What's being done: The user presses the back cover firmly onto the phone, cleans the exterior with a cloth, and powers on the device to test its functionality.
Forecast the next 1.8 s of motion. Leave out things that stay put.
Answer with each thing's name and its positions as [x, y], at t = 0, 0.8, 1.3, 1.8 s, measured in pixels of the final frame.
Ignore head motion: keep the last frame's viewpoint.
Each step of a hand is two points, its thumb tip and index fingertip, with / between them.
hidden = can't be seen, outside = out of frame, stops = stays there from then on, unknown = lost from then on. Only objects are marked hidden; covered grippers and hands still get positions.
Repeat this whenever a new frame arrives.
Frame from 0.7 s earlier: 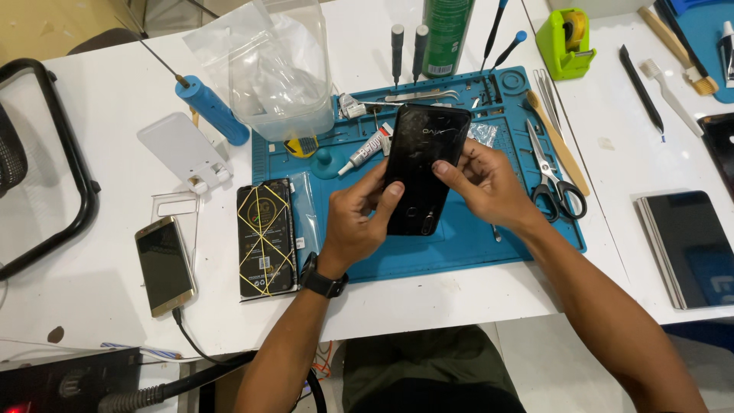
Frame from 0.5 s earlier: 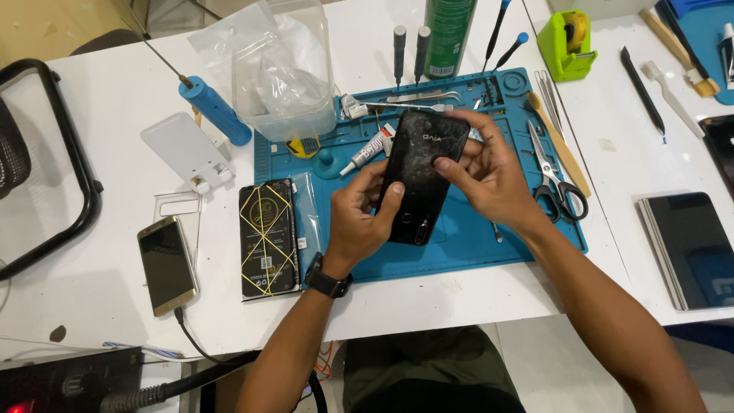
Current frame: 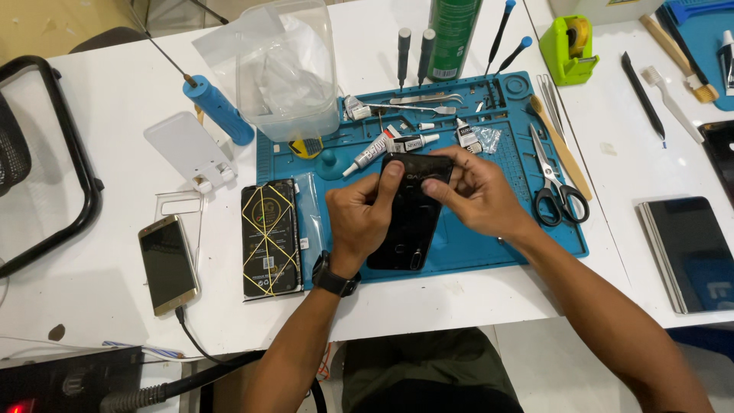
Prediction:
black smartphone: [408, 212] [402, 157] [438, 160] [434, 169]
left hand: [399, 168]/[382, 223] [368, 140]/[362, 130] [389, 154]/[405, 127] [389, 170]/[408, 143]
right hand: [429, 190]/[422, 168] [480, 136]/[424, 123] [469, 162]/[437, 149] [471, 162]/[430, 158]

